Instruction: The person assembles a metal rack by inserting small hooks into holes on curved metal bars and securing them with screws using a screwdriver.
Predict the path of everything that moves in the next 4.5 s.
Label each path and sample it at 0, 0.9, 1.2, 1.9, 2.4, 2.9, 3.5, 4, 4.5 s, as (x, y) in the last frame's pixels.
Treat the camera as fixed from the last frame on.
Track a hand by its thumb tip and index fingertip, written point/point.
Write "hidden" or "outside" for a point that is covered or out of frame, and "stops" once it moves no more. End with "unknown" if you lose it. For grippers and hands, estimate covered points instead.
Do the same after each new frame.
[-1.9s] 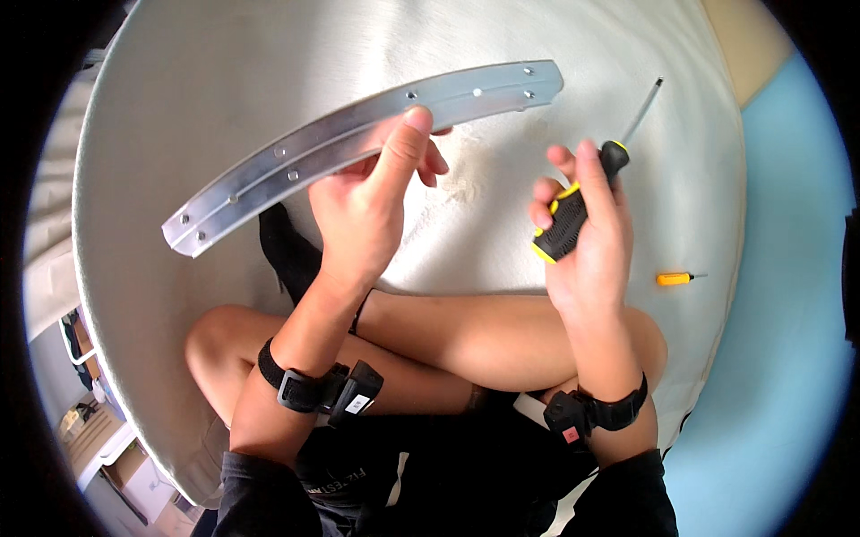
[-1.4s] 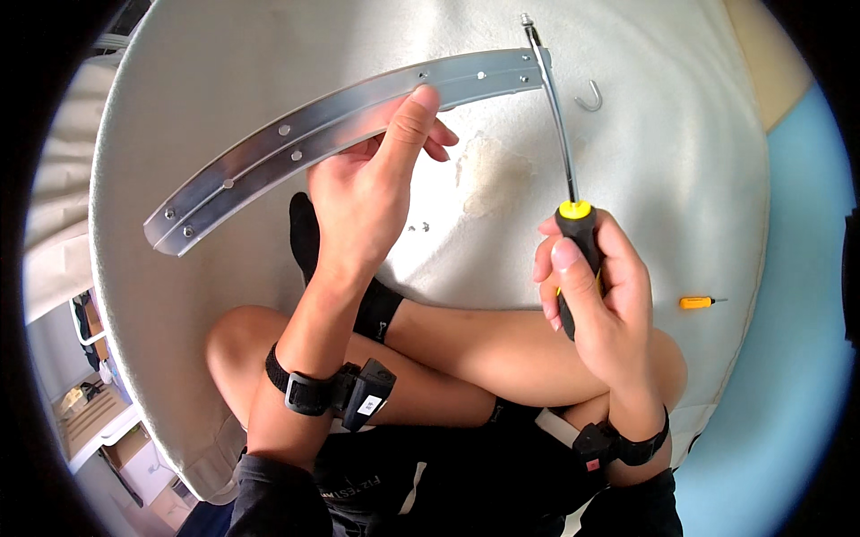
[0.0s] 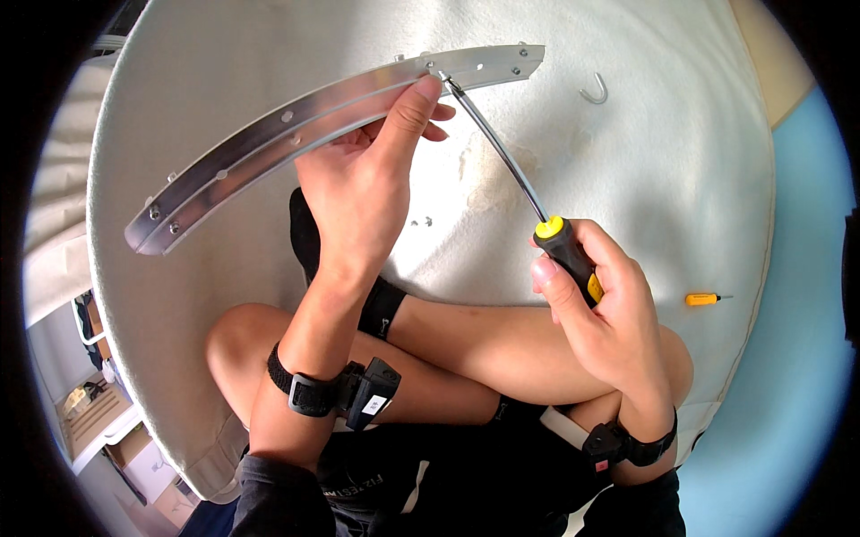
curved metal rack bar with hooks: (336, 113) (338, 115) (338, 132) (338, 208) (345, 213) (314, 180) (311, 127) (325, 123) (316, 138)
black and yellow screwdriver: (555, 238) (555, 237) (558, 238) (569, 217) (576, 208) (554, 241) (551, 215) (570, 200) (543, 245)
small silver screw: (442, 75) (445, 77) (444, 74) hidden hidden hidden (425, 82) (434, 88) hidden
left hand: (431, 85)/(436, 85) (440, 94)/(437, 87) (437, 97)/(433, 70) (404, 92)/(405, 53) (411, 100)/(412, 64) (412, 109)/(423, 81) (419, 102)/(415, 82) (425, 104)/(418, 92) (422, 108)/(425, 88)
right hand: (536, 261)/(546, 256) (536, 260)/(546, 255) (537, 264)/(554, 241) (537, 235)/(562, 201) (552, 223)/(584, 205) (553, 244)/(539, 250) (539, 231)/(565, 210) (558, 225)/(580, 194) (560, 236)/(524, 273)

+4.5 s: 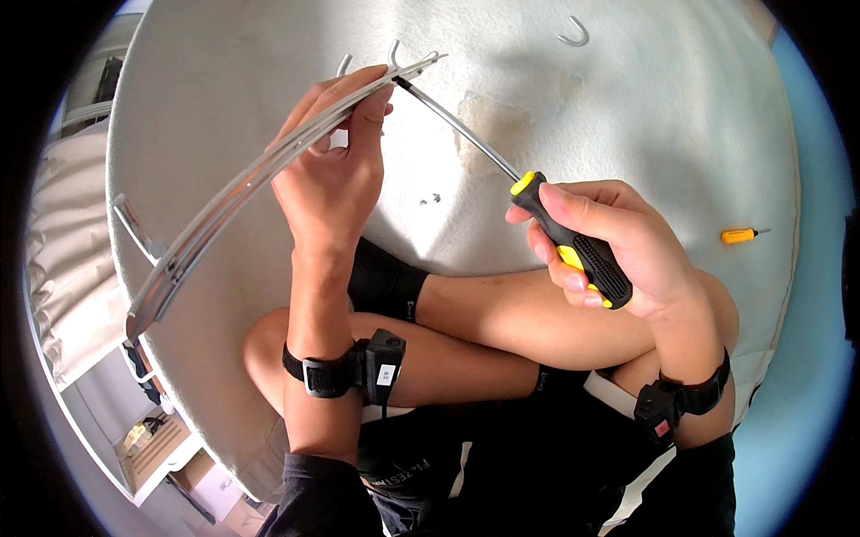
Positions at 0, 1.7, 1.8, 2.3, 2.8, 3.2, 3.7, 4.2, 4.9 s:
curved metal rack bar with hooks: (296, 142) (311, 148) (291, 142) (285, 132) (279, 125) (268, 118) (280, 115) (283, 116) (275, 126)
black and yellow screwdriver: (533, 193) (534, 174) (530, 168) (531, 156) (539, 140) (524, 145) (530, 149) (524, 164) (513, 169)
left hand: (386, 90)/(384, 71) (383, 87)/(378, 69) (387, 86)/(378, 70) (380, 85)/(377, 66) (380, 86)/(373, 70) (372, 87)/(365, 70) (384, 95)/(376, 76) (386, 92)/(379, 74) (371, 86)/(365, 70)
right hand: (547, 180)/(522, 227) (537, 193)/(537, 211) (532, 200)/(543, 187) (536, 189)/(558, 157) (561, 175)/(575, 143) (550, 187)/(580, 155) (557, 187)/(588, 162) (544, 205)/(558, 179) (519, 208)/(534, 194)

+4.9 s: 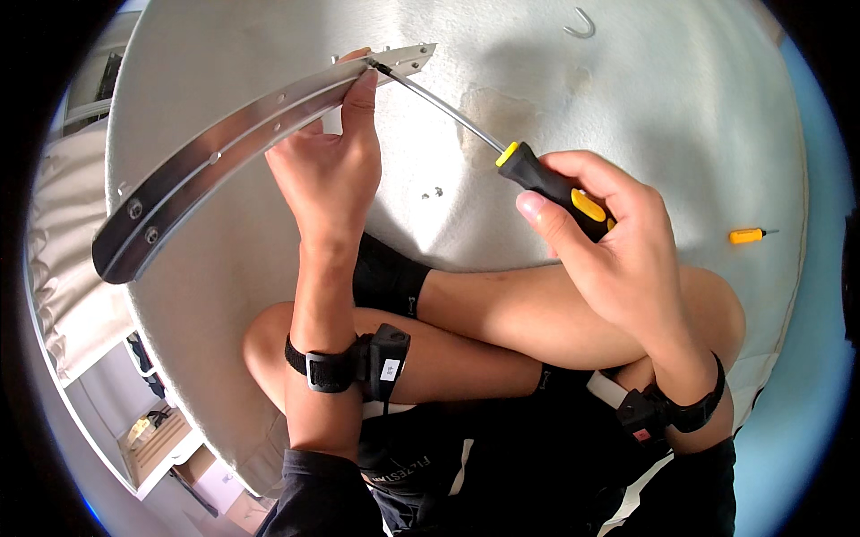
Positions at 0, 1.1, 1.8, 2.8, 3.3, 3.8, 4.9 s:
curved metal rack bar with hooks: (273, 118) (273, 130) (282, 140) (332, 73) (404, 76) (403, 74) (466, 41)
black and yellow screwdriver: (519, 162) (519, 182) (526, 179) (615, 101) (665, 81) (672, 75) (695, 84)
small silver screw: (370, 60) (373, 58) (375, 55) (371, 45) (483, 58) (478, 57) (500, 31)
left hand: (372, 76)/(366, 60) (374, 77)/(368, 57) (377, 76)/(369, 51) (342, 64)/(375, 74) (433, 76)/(463, 108) (441, 64)/(496, 123) (425, 186)/(420, 181)
right hand: (524, 203)/(541, 188) (534, 197)/(523, 225) (523, 189)/(528, 172) (591, 112)/(591, 138) (604, 83)/(629, 90) (600, 83)/(632, 88) (639, 72)/(646, 88)

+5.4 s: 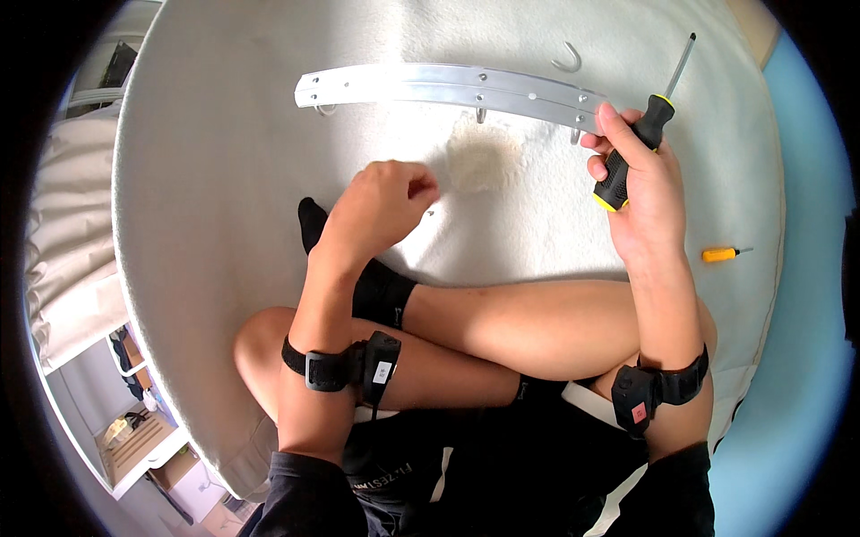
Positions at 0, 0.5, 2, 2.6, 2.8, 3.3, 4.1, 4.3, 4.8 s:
curved metal rack bar with hooks: (453, 85) (448, 84) (472, 160) (475, 180) (474, 175) (484, 173) (491, 169) (491, 170) (498, 174)
black and yellow screwdriver: (657, 113) (645, 115) (603, 116) (553, 120) (555, 130) (582, 115) (579, 109) stops
left hand: (431, 194)/(427, 189) (428, 113)/(425, 108) (452, 157)/(451, 156) (481, 152)/(473, 150) (474, 153)/(471, 144) (489, 171)/(492, 160) (491, 182)/(502, 172) (493, 183)/(502, 172) (497, 188)/(507, 182)
right hand: (605, 107)/(614, 120) (598, 108)/(605, 121) (568, 125)/(576, 133) (511, 143)/(527, 150) (511, 151)/(526, 155) (549, 140)/(563, 148) (548, 138)/(561, 147) stops

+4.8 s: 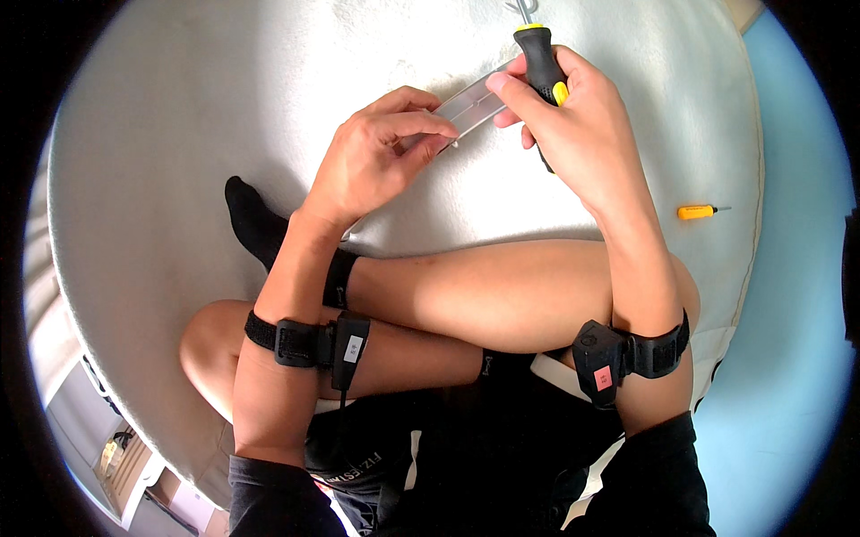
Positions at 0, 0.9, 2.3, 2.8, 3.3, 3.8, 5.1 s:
curved metal rack bar with hooks: (441, 124) (433, 126) (426, 134) (415, 110) (425, 107) (435, 114) (425, 115)
black and yellow screwdriver: (533, 43) (534, 41) (561, 32) (554, 101) (488, 105) (510, 82) (512, 91)
left hand: (442, 141)/(453, 133) (443, 138)/(448, 128) (440, 143)/(436, 104) (423, 114)/(419, 86) (430, 112)/(426, 84) (440, 124)/(436, 92) (441, 122)/(434, 96)
right hand: (497, 80)/(511, 86) (498, 79)/(509, 82) (513, 66)/(529, 64) (496, 137)/(533, 139) (468, 145)/(490, 136) (466, 115)/(485, 106) (454, 103)/(477, 102)

